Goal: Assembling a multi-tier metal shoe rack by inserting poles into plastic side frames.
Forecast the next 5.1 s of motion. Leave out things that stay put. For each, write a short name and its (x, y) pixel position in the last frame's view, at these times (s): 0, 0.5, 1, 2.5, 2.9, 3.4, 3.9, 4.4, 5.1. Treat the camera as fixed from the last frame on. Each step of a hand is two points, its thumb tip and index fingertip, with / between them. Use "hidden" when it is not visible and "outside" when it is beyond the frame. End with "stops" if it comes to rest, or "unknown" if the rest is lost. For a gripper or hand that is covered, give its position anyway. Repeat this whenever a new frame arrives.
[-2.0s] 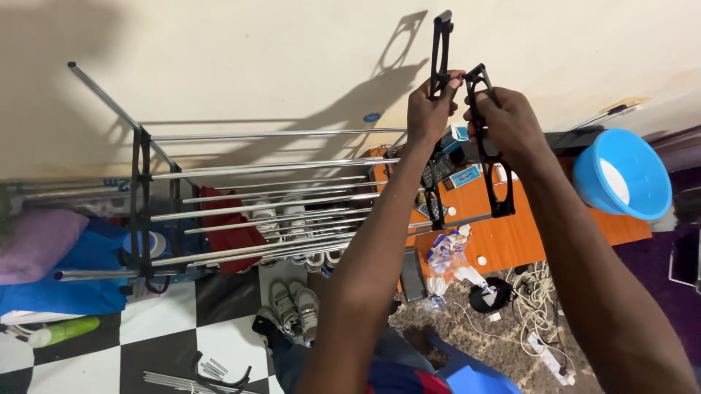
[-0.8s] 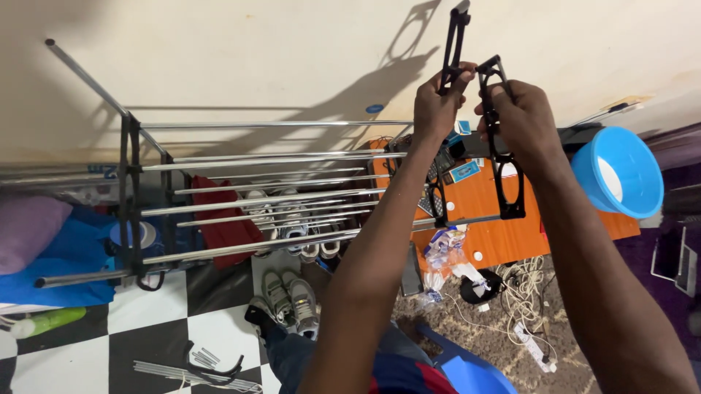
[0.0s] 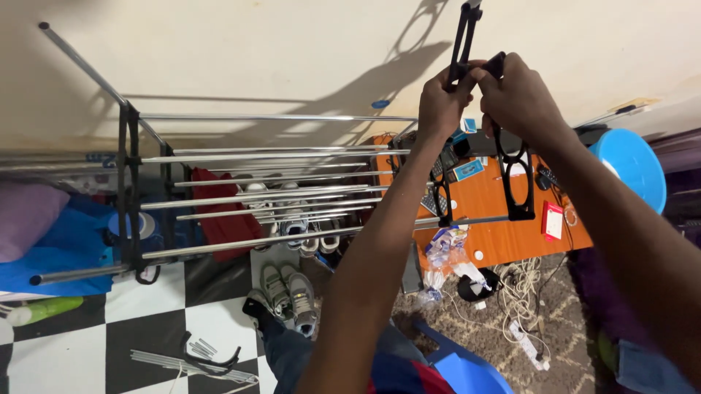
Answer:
black plastic side frame: (463, 44) (468, 47) (400, 45) outside (57, 94) (111, 101) (135, 122) (107, 125) (101, 129)
black plastic side frame: (512, 142) (518, 146) (506, 128) hidden hidden hidden hidden hidden hidden
left hand: (484, 69)/(482, 69) (484, 71)/(485, 69) (437, 79)/(433, 66) (42, 226)/(64, 204) (79, 218)/(90, 202) (120, 214)/(107, 203) (131, 209)/(127, 208) (126, 209)/(101, 212) outside
right hand: (476, 71)/(490, 82) (478, 71)/(493, 77) (474, 70)/(510, 47) (172, 215)/(158, 214) (145, 234)/(126, 223) (140, 237)/(128, 236) (150, 248)/(124, 234) (150, 246)/(126, 234) (153, 124)/(144, 149)

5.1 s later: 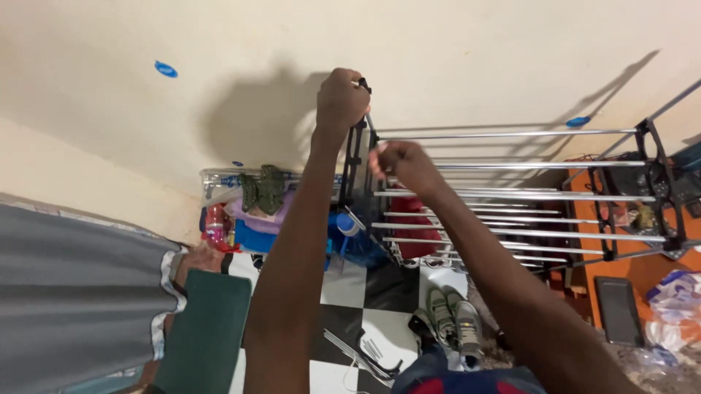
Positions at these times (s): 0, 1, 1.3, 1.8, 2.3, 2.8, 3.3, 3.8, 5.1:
black plastic side frame: (354, 151) (342, 155) (339, 155) (336, 153) (326, 153) (330, 156) (336, 157) (359, 164) (378, 134)
left hand: (359, 86)/(357, 76) (351, 86)/(350, 76) (348, 87)/(350, 77) (351, 83)/(363, 89) (343, 88)/(358, 101) (345, 83)/(354, 104) (343, 94)/(360, 111) (348, 92)/(370, 126) (297, 186)/(322, 174)
right hand: (379, 147)/(372, 162) (363, 99)/(362, 107) (363, 99)/(364, 106) (371, 102)/(361, 96) (365, 102)/(357, 97) (360, 100)/(356, 102) (363, 99)/(355, 105) (354, 92)/(349, 93) (375, 133)/(374, 143)

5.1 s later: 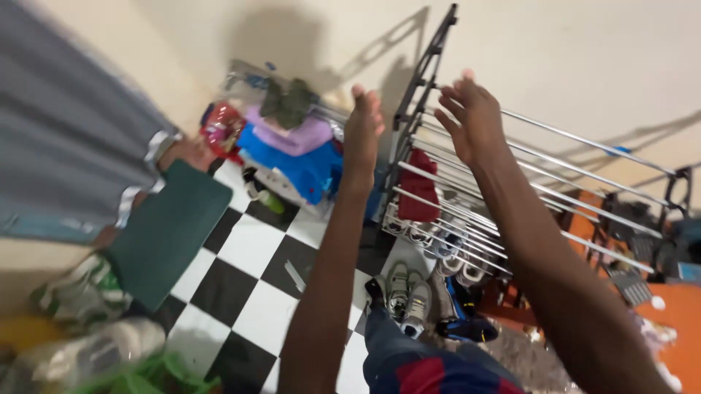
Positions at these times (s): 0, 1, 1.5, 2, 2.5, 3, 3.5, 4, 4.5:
bunch of long metal poles: (301, 297) (301, 297) (278, 275) (285, 282) (284, 275) (272, 297) (270, 290) (267, 279) (259, 253)
left hand: (356, 93)/(376, 95) (305, 371)/(308, 363) (303, 321)/(300, 320) (306, 317)/(290, 321) (310, 315)/(303, 313) (304, 329)/(311, 324) unknown
right hand: (461, 74)/(448, 87) (310, 338)/(296, 342) (321, 318)/(306, 315) (331, 324)/(316, 324) (324, 333)/(309, 338) (328, 344)/(327, 347) (272, 321)/(277, 328) (299, 308)/(298, 298) (480, 258)/(475, 232)

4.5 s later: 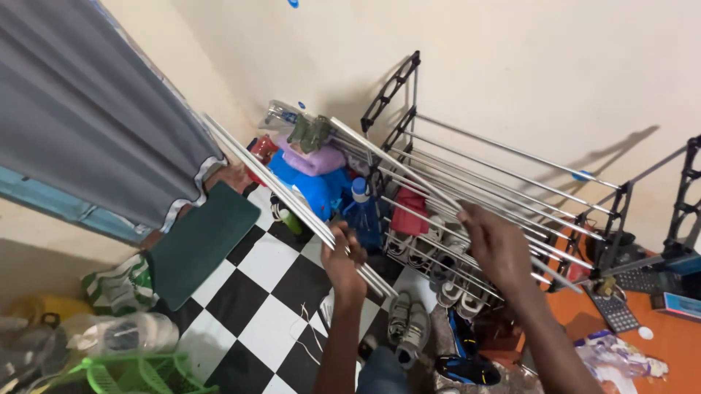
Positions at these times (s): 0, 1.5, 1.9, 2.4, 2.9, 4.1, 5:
bunch of long metal poles: (296, 204) (320, 52) (321, 57) (322, 58) (328, 63) (317, 37) (313, 41)
long metal pole: (451, 201) (477, 174) (479, 178) (478, 181) (479, 185) (512, 173) (520, 178)
left hand: (340, 229)/(344, 226) (369, 120)/(370, 110) (368, 121)/(369, 112) (368, 121)/(369, 112) (370, 121)/(371, 113) (368, 116)/(370, 110) (366, 115)/(369, 109)
right hand: (462, 218)/(461, 201) (474, 192)/(467, 166) (473, 193)/(467, 170) (472, 195)/(466, 173) (475, 201)/(469, 175) (489, 190)/(474, 157) (504, 192)/(472, 153)

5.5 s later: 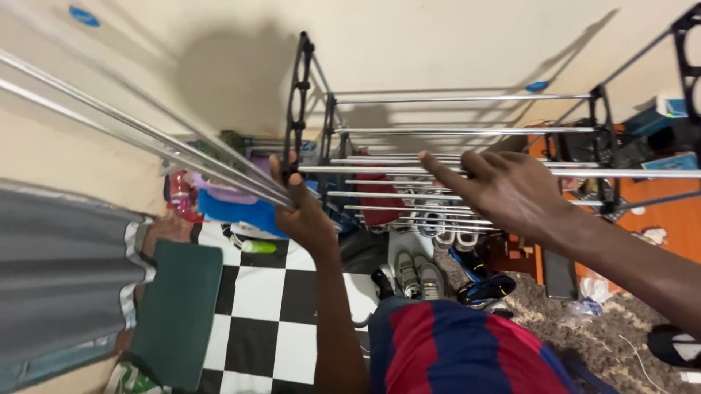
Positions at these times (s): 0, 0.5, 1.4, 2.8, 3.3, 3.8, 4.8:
black plastic side frame: (297, 104) (291, 110) (300, 110) (294, 122) (294, 122) (295, 108) (301, 115)
bunch of long metal poles: (148, 131) (150, 144) (220, 137) (312, 100) (125, 117) (231, 96) (265, 106)
long metal pole: (498, 171) (470, 176) (468, 178) (484, 185) stops
long metal pole: hidden hidden hidden (390, 105) (494, 96) (492, 127) (486, 131)
left hand: (294, 175)/(279, 160) (288, 179)/(282, 162) (296, 180)/(286, 161) (376, 188)/(392, 160) (236, 173)/(250, 160) (295, 148)/(286, 136) (298, 149)/(295, 137)
right hand: (480, 175)/(425, 159) (464, 182)/(425, 164) (424, 179)/(428, 192) (374, 62)/(372, 87) (482, 116)/(460, 83) (481, 147)/(429, 115) (447, 143)/(427, 128)

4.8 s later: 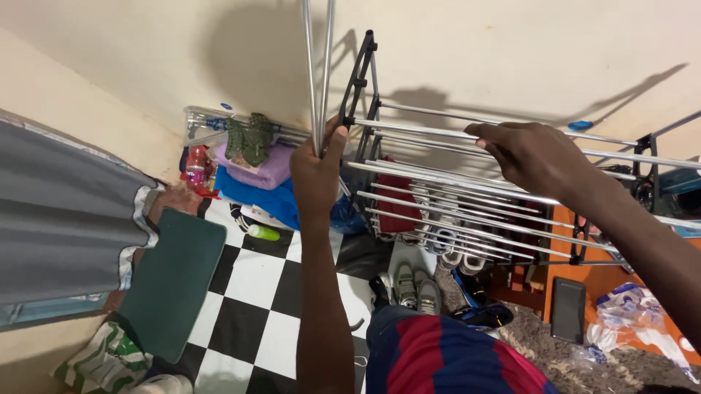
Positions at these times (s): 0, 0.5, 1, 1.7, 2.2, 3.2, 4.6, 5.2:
black plastic side frame: (354, 96) (350, 95) (349, 95) (351, 100) (360, 105) (360, 105) (368, 101) (364, 106)
bunch of long metal poles: (319, 82) (324, 86) (303, 96) (341, 70) (413, 61) (264, 32) (317, 54) (316, 53)
long metal pole: (526, 143) (520, 146) (511, 150) (524, 152) (554, 155) stops
long metal pole: hidden hidden hidden hidden hidden (543, 74) (553, 111) (538, 123)
left hand: (342, 129)/(339, 118) (339, 132)/(337, 133) (338, 137)/(333, 122) (342, 135)/(337, 154) (401, 161)/(413, 150) (319, 94)/(321, 89) (363, 89)/(364, 81) (359, 97)/(360, 90)
right hand: (484, 150)/(467, 132) (486, 152)/(466, 129) (489, 156)/(458, 134) (463, 148)/(457, 145) (462, 77)/(441, 53) (520, 77)/(520, 64) (493, 112)/(478, 100) (497, 129)/(475, 104)

